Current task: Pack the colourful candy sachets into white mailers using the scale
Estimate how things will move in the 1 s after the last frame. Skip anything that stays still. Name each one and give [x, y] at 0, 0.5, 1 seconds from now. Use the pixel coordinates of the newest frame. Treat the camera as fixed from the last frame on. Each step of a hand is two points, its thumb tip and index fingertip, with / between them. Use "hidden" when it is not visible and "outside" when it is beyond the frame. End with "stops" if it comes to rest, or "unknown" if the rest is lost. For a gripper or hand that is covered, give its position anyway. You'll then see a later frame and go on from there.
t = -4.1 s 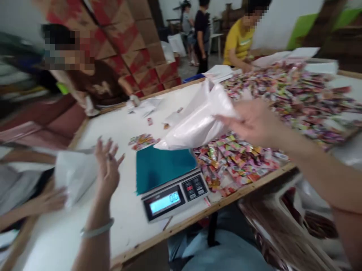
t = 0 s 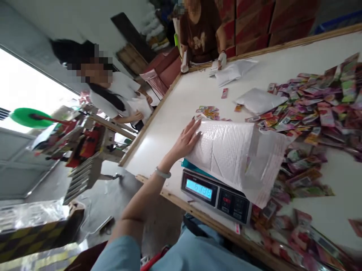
white bubble mailer: [235, 154] [222, 148] [221, 147]
left hand: [197, 135]/[199, 121] [188, 135]/[193, 120] [196, 137]/[197, 122]

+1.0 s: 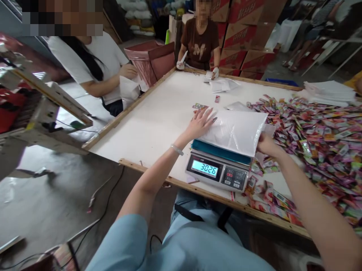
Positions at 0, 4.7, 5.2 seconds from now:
right hand: [248, 139]/[252, 141] outside unknown

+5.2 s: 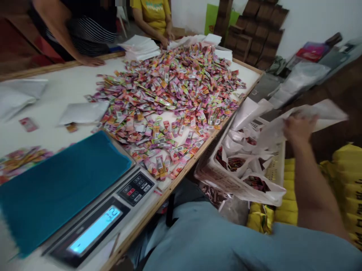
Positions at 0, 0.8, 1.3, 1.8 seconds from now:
white bubble mailer: [300, 122] [53, 161] [88, 167] [116, 149]

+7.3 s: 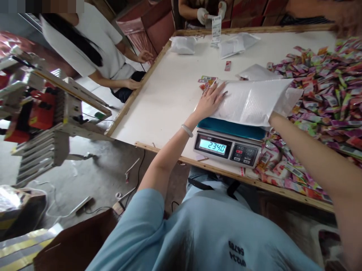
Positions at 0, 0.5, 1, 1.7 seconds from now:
left hand: [222, 96]/[224, 84] [221, 98]/[223, 86] [215, 90]/[217, 79] [218, 92]/[219, 80]

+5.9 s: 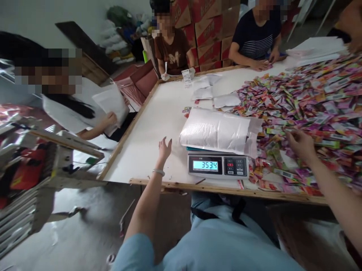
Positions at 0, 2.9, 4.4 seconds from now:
white bubble mailer: [219, 132] [217, 128] [222, 121]
left hand: [172, 138]/[169, 136] [195, 125]/[193, 117] [212, 115]/[212, 101]

